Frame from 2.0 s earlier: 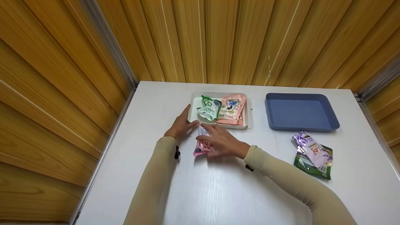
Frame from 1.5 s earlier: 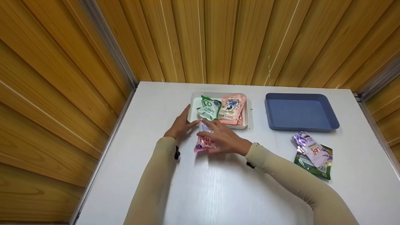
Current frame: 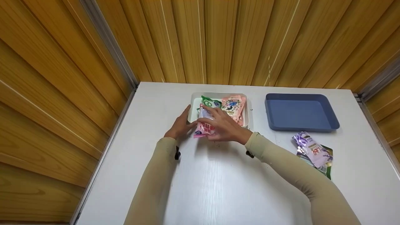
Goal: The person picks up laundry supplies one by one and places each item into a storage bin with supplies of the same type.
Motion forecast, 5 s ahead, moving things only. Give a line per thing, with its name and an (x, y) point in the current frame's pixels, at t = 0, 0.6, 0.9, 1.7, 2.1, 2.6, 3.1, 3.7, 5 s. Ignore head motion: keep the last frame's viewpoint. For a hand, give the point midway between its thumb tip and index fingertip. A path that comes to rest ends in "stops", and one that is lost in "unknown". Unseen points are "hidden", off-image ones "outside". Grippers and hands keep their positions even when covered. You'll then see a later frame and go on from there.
pink and lilac detergent packet: (205, 124) (206, 117) (207, 113) (210, 107) (210, 106) (211, 103) (211, 101) (211, 102) (209, 106)
right hand: (205, 131) (206, 124) (207, 120) (209, 113) (210, 111) stops

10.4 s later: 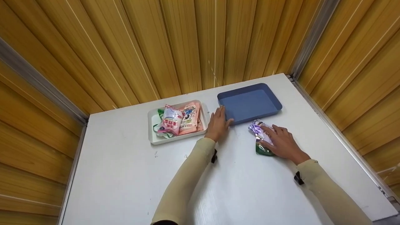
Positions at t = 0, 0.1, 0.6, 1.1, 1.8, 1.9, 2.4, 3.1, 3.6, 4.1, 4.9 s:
purple Lux pouch: (264, 134) (264, 134) (264, 133) (264, 133) (264, 133) (265, 132) (265, 131) (265, 128) (264, 125) (261, 119) (254, 111)
right hand: (264, 137) (265, 136) (266, 137) (266, 137) (267, 136) (267, 135) (268, 134) (269, 132) (268, 130) (264, 125) (256, 118)

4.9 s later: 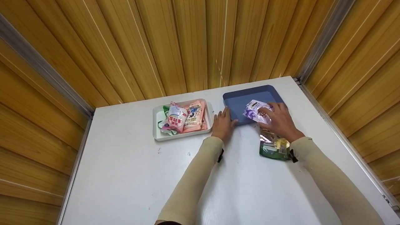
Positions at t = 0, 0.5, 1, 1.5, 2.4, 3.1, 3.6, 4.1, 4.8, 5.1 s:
purple Lux pouch: (260, 112) (256, 108) (253, 106) (247, 103) (241, 105) (241, 107) stops
right hand: (262, 120) (258, 115) (254, 112) (249, 108) (244, 110) (245, 112) (245, 114) (246, 111) (251, 111) (257, 116)

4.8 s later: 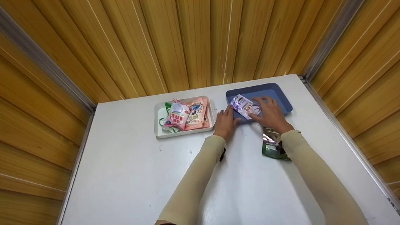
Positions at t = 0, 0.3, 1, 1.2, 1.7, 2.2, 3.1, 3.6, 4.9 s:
right hand: (255, 109) (261, 114) (267, 127) (268, 131) (271, 137) stops

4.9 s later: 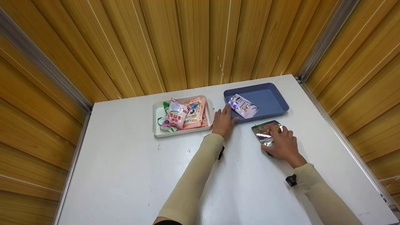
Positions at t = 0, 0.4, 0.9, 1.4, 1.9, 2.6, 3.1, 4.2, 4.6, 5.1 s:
dark green foil pouch: (269, 136) (270, 134) (271, 129) (269, 119) (268, 114) (265, 108) (262, 105) (254, 99) (251, 100) (250, 101)
right hand: (269, 138) (271, 137) (272, 133) (269, 123) (268, 119) (264, 114) (260, 109) (253, 103) stops

